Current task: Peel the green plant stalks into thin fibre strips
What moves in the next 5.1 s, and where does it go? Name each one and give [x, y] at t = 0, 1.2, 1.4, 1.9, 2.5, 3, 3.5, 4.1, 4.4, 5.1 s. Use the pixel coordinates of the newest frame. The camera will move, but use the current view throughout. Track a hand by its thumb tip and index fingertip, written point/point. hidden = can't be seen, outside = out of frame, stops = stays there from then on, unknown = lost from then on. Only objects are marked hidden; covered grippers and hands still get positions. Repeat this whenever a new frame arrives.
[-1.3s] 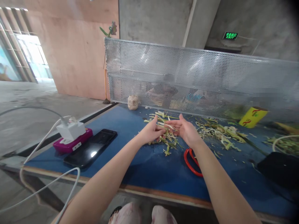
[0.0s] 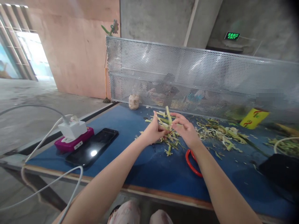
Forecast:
pale green split plant stalk: [169, 123] [168, 128] [168, 128] [166, 127] [158, 123] [154, 120] [157, 118] [168, 125] [167, 126] [165, 125]
left hand: [170, 132]/[153, 113] [168, 130]/[154, 114] [169, 130]/[155, 114] [167, 130]/[156, 114] [164, 127]/[164, 122] [153, 115]/[153, 116] [159, 117]/[153, 111] [169, 128]/[158, 111] [170, 132]/[159, 110] [167, 127]/[155, 107]
right hand: [172, 125]/[172, 128] [172, 127]/[174, 132] [173, 128]/[174, 133] [168, 130]/[171, 132] [168, 133]/[158, 126] [167, 134]/[160, 133] [163, 138]/[158, 138] [169, 125]/[168, 122] [168, 126]/[169, 126] [167, 127]/[168, 131]

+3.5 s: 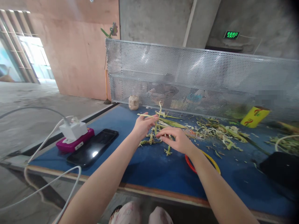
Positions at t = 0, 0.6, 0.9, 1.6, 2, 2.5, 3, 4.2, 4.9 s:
pale green split plant stalk: [156, 118] [167, 125] [166, 126] [165, 125] [162, 122] [165, 126] [167, 125] [171, 126] [167, 123]
left hand: [158, 117]/[152, 112] [168, 128]/[157, 111] [169, 131]/[158, 110] [166, 127]/[154, 107] [164, 124]/[147, 105] [167, 130]/[155, 108] [164, 125]/[156, 106] [171, 133]/[161, 116] [168, 124]/[154, 108]
right hand: [162, 137]/[157, 138] [167, 125]/[167, 122] [167, 126]/[168, 126] [167, 127]/[167, 131] [175, 122]/[176, 129] [166, 129]/[166, 121] [166, 125]/[164, 128] [170, 123]/[171, 123] [165, 128]/[166, 128]

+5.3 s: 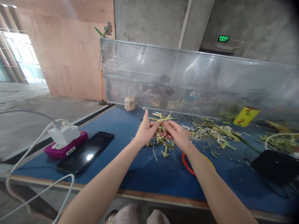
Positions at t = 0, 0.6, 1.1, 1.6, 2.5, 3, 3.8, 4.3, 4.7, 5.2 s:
left hand: [161, 123]/[145, 111] [166, 129]/[146, 112] [166, 132]/[152, 110] [164, 128]/[148, 109] [161, 126]/[143, 106] [161, 125]/[141, 106] [165, 127]/[147, 108] [164, 126]/[150, 109] [161, 125]/[147, 111] [161, 125]/[150, 115]
right hand: [165, 125]/[165, 129] [166, 124]/[165, 124] [167, 124]/[168, 126] [165, 126]/[168, 134] [161, 128]/[158, 125] [162, 127]/[162, 129] [166, 124]/[167, 120] [164, 128]/[165, 120] [163, 133]/[162, 127] [158, 136]/[155, 133]

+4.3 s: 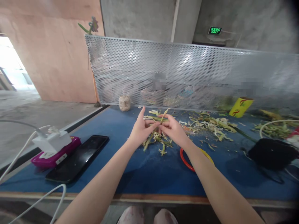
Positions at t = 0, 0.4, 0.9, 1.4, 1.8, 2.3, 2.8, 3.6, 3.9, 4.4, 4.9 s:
pale green split plant stalk: [160, 123] [154, 125] [153, 125] [157, 122] [157, 123] [156, 123] [158, 123] [157, 126] [160, 125] [158, 125] [161, 125]
left hand: [159, 124]/[143, 108] [156, 123]/[141, 110] [155, 123]/[144, 114] [157, 123]/[145, 110] [156, 125]/[144, 109] [155, 131]/[153, 111] [158, 131]/[155, 112] [156, 130]/[152, 112] [160, 131]/[155, 111] [161, 129]/[153, 109] [160, 128]/[147, 106]
right hand: [158, 126]/[159, 118] [158, 131]/[156, 125] [153, 135]/[150, 132] [159, 122]/[161, 124] [157, 126]/[159, 129] [162, 125]/[160, 126] [161, 125]/[160, 121] [158, 128]/[160, 130] [163, 117]/[160, 129] [159, 123]/[160, 126] [160, 122]/[161, 123]

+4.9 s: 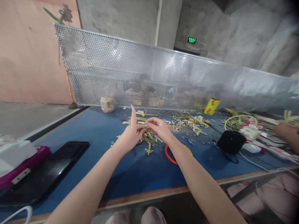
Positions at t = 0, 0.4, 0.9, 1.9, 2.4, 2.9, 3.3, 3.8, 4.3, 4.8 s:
left hand: [145, 129]/[132, 108] [144, 128]/[125, 109] [144, 127]/[126, 108] [143, 127]/[130, 108] [143, 127]/[131, 108] [143, 129]/[134, 107] [143, 130]/[135, 109] [141, 131]/[134, 110] [142, 129]/[130, 113] [142, 132]/[132, 113]
right hand: [146, 123]/[147, 124] [151, 118]/[146, 121] [149, 129]/[154, 134] [147, 129]/[147, 131] [147, 129]/[147, 131] [147, 130]/[146, 131] [147, 132]/[147, 133] [146, 133]/[145, 133] [145, 130]/[143, 132] [146, 131]/[147, 134]

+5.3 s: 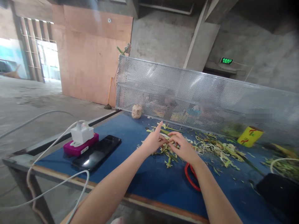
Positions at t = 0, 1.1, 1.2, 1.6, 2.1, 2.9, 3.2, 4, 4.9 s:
pale green split plant stalk: [167, 138] [167, 138] [167, 140] [167, 142] [165, 140] [166, 141] [165, 140] [165, 134] [166, 130]
left hand: [167, 142]/[163, 122] [169, 146]/[163, 129] [168, 147]/[163, 129] [168, 146]/[162, 130] [166, 147]/[161, 132] [167, 143]/[163, 134] [166, 141]/[163, 133] [163, 134]/[161, 128] [160, 127]/[159, 124]
right hand: [170, 144]/[169, 145] [169, 146]/[172, 145] [169, 146]/[173, 145] [169, 146]/[170, 145] [168, 148]/[170, 151] [170, 146]/[171, 148] [169, 144]/[166, 144] [171, 139]/[171, 140] [172, 142]/[170, 148]

